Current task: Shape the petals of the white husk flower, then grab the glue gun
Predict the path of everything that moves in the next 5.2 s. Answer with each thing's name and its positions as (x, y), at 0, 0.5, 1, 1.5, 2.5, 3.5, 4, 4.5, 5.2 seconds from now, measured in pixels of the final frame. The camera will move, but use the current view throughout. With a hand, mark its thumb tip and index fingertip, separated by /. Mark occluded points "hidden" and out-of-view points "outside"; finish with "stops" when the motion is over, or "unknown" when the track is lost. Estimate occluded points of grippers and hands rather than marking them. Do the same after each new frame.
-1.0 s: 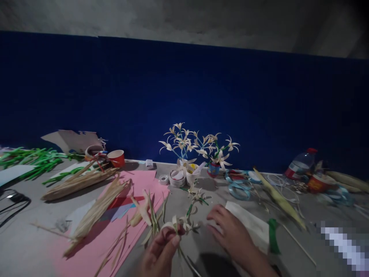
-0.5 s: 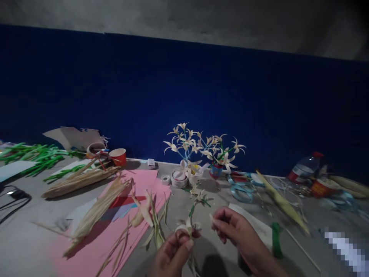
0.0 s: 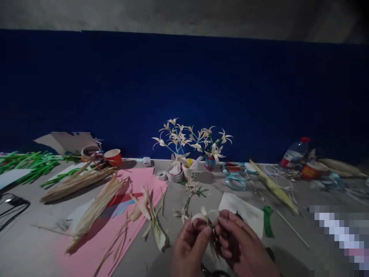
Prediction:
white corn husk flower with stem: (204, 219) (207, 220) (215, 226) (210, 223) (203, 219) (212, 225) (217, 226) stops
white corn husk petal: (215, 213) (230, 212) (222, 215) (225, 214) (227, 220) (238, 240) (234, 233) (230, 231) (226, 226)
left hand: (209, 226)/(205, 229) (212, 228)/(208, 236) (220, 235)/(215, 244) (214, 231)/(210, 238) (209, 229)/(205, 234) (220, 237)/(211, 243) (225, 236)/(213, 243) stops
right hand: (219, 217)/(218, 222) (225, 220)/(230, 230) (222, 224)/(226, 230) (225, 225)/(229, 233) (227, 226)/(232, 237) (229, 234)/(230, 240) (224, 226)/(226, 233) (223, 225)/(223, 230) (224, 225)/(224, 223)

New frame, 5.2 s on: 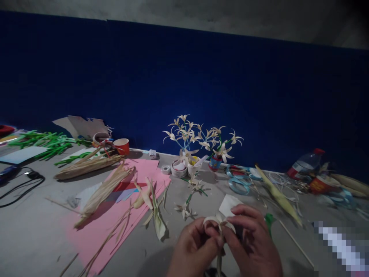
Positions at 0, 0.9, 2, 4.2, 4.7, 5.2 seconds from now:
white corn husk flower with stem: (219, 224) (225, 240) (228, 247) (221, 230) (223, 238) (173, 217)
white corn husk petal: (229, 225) (235, 255) (237, 260) hidden hidden hidden
left hand: (227, 236)/(214, 241) (216, 242)/(223, 245) (217, 249)/(225, 253) (214, 234)/(218, 242) (222, 249)/(216, 252) (177, 223)/(175, 214)
right hand: (227, 224)/(228, 223) (229, 243)/(227, 251) (227, 248)/(228, 257) unknown

